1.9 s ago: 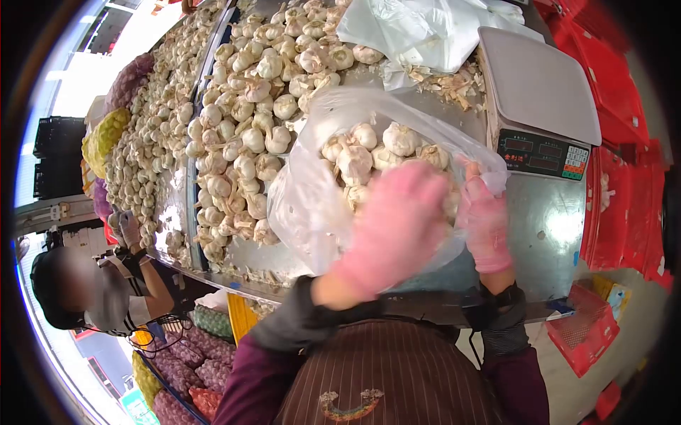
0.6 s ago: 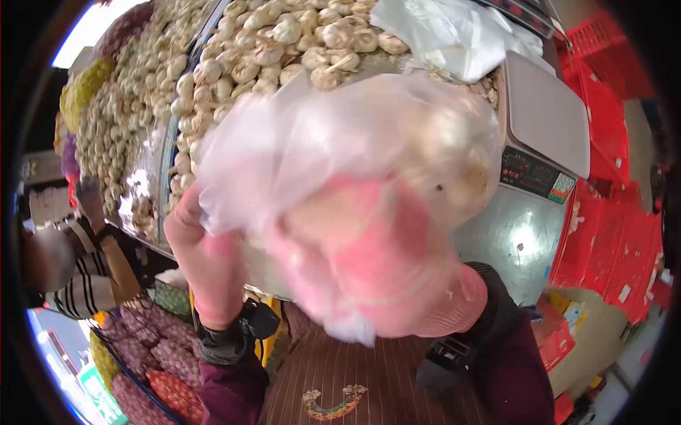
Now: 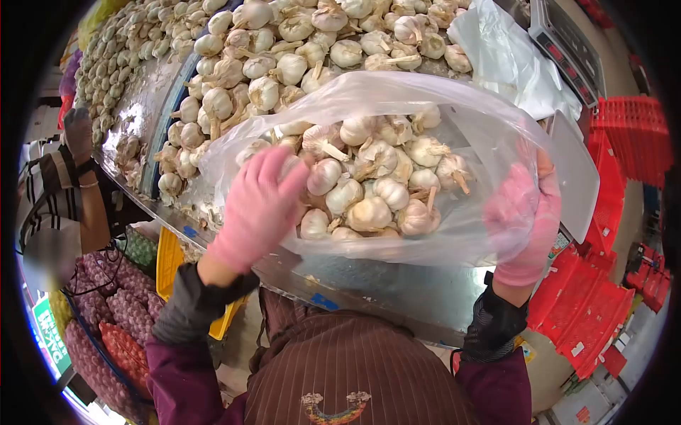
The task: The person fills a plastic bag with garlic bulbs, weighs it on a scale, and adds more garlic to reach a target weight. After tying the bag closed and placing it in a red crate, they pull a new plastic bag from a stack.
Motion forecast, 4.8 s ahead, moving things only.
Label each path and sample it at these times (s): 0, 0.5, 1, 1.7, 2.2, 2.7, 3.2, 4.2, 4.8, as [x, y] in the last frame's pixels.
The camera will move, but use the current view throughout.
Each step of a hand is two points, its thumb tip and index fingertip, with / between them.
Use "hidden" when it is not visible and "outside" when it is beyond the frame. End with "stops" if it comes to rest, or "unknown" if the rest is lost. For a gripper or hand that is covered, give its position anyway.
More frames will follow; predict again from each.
translucent plastic bag of garlic: [372, 175] [381, 183] [445, 189] [410, 197] [429, 204] [446, 215] [305, 202] [424, 175] [488, 250]
left hand: [288, 188]/[310, 157] [440, 252]/[454, 227] [188, 144]/[210, 114] [493, 275]/[521, 233] [361, 172]/[372, 165] [328, 159]/[301, 145] [212, 193]/[210, 171] [197, 152]/[211, 141] [265, 118]/[279, 95]
right hand: [542, 164]/[527, 129] [531, 207]/[516, 188] [422, 197]/[413, 142] [529, 234]/[519, 224] [531, 227]/[522, 223] [549, 237]/[530, 219] [517, 176]/[457, 117] [451, 158]/[399, 38] [529, 277]/[531, 266]

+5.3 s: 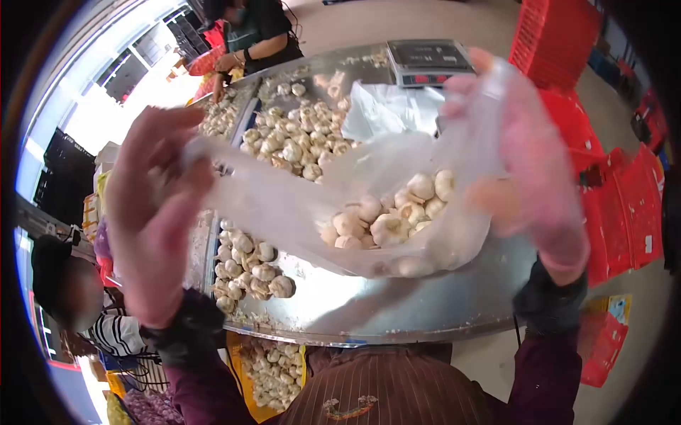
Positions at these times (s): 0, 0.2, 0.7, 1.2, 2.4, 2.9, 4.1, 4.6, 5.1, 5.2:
translucent plastic bag of garlic: [394, 212] [383, 280] [400, 262] [407, 260] [411, 257] [399, 262] [385, 323] outside [524, 419] [562, 368]
left hand: [195, 182]/[199, 112] [362, 226]/[406, 185] [398, 213]/[415, 200] [390, 211]/[405, 223] [422, 233]/[423, 220] [397, 227]/[406, 236] [394, 405]/[367, 378] outside [563, 422]/[559, 417] [599, 376]/[596, 370]
right hand: [464, 152]/[466, 62] [343, 236]/[340, 217] [423, 249]/[416, 238] [433, 275]/[431, 264] [411, 227]/[402, 217] [406, 246]/[399, 237] [443, 299]/[414, 284] outside [575, 379]/[570, 369] [598, 338]/[594, 325]

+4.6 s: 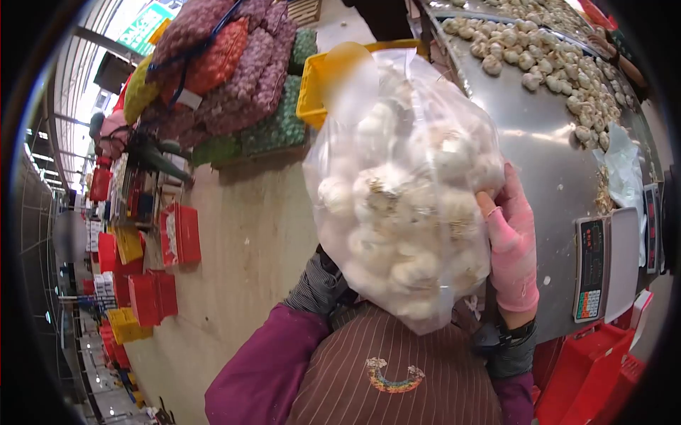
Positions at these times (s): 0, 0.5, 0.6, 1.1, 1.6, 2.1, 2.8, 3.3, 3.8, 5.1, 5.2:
translucent plastic bag of garlic: [404, 197] [404, 322] [447, 374] outside [464, 418] stops
left hand: [308, 282]/[301, 257] [384, 388]/[398, 376] outside/[454, 423] outside outside [513, 266]/[518, 251] [528, 92]/[528, 93] [623, 132]/[622, 135] [630, 143]/[629, 147] [618, 137]/[616, 138] [619, 138]/[616, 138]
right hand: [475, 200]/[479, 156] [439, 393]/[469, 375] [458, 422]/[482, 411] outside outside [562, 360]/[560, 354] [626, 149]/[629, 158] [629, 142]/[625, 142] [631, 146]/[628, 144] [619, 140]/[615, 139] [616, 139]/[612, 139]

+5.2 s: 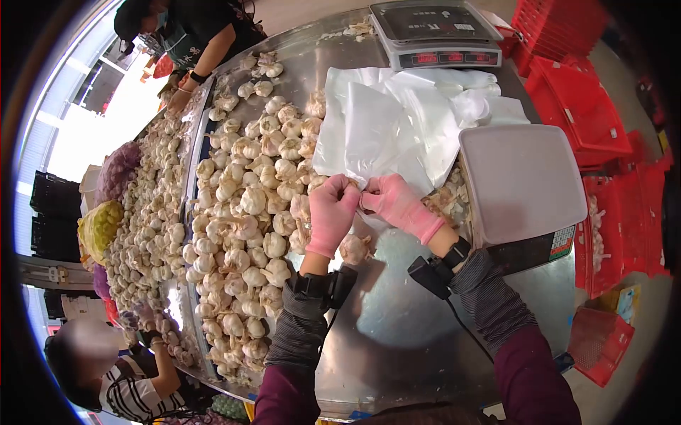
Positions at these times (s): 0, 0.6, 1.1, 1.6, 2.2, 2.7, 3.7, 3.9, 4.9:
thin translucent plastic bag: [371, 143] [343, 150] [368, 160] [348, 157] [349, 155] [345, 156] [304, 113] [162, 175] [400, 419]
left hand: [353, 187]/[354, 193] [326, 206]/[334, 210] [350, 210]/[350, 221] [350, 222]/[352, 219] [350, 228]/[351, 219] [346, 224]/[348, 221] [262, 135]/[254, 131] [105, 182]/[124, 162] outside
right hand: [357, 197]/[356, 203] [353, 201]/[347, 209] [374, 208]/[369, 210] [355, 215]/[352, 221] [355, 217]/[355, 224] [353, 209]/[350, 215] [373, 130]/[382, 106] [382, 159]/[400, 138] [477, 370]/[440, 386]

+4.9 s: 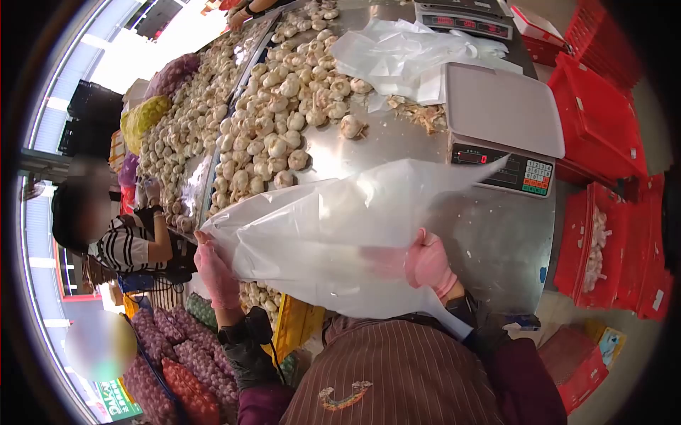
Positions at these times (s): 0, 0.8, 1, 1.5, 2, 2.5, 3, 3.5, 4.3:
thin translucent plastic bag: [335, 239] [303, 208] [313, 187] [334, 188] [322, 182] [309, 194] [319, 202] [289, 214] [325, 212]
left hand: [199, 234]/[216, 244] [327, 215]/[329, 218] [319, 200]/[319, 197] [315, 195]/[314, 192] [330, 204]/[333, 208] [310, 202]/[311, 203] [248, 199]/[251, 197] [209, 185]/[210, 181] [276, 252]/[281, 236]
right hand: [422, 225]/[383, 230] [334, 187]/[329, 204] [328, 188]/[323, 193] [364, 179]/[357, 197] [351, 184]/[357, 209] [315, 192]/[318, 194] [412, 191]/[422, 198] [358, 202]/[358, 190] [429, 152]/[427, 140]

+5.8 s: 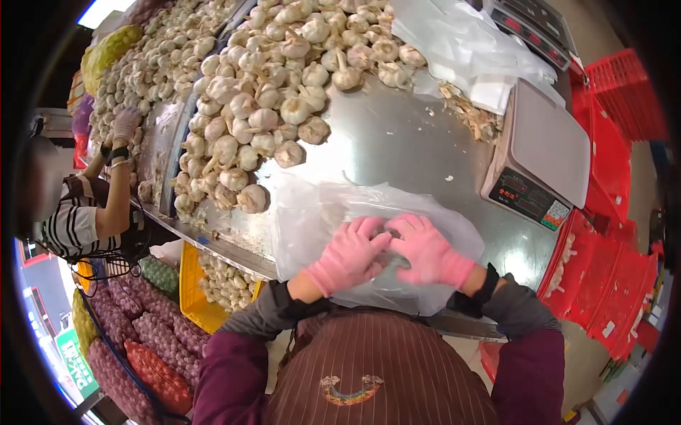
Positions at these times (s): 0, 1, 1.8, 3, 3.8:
garlic bulb: hidden [334, 190] [336, 219] stops
garlic bulb: hidden [371, 196] [380, 226] hidden hidden
garlic bulb: hidden [276, 153] [284, 150] [361, 270] hidden
garlic bulb: [313, 99] [313, 99] [306, 109] [385, 227] hidden
garlic bulb: hidden hidden hidden [284, 130] [392, 244]
left hand: [376, 250]/[380, 233] [338, 195]/[342, 188] [288, 154]/[291, 141] [279, 161]/[282, 141] [375, 244]/[378, 237]
right hand: [404, 255]/[393, 239] [354, 220]/[357, 199] [303, 113]/[298, 109] [292, 138]/[282, 127] [384, 246]/[382, 233]

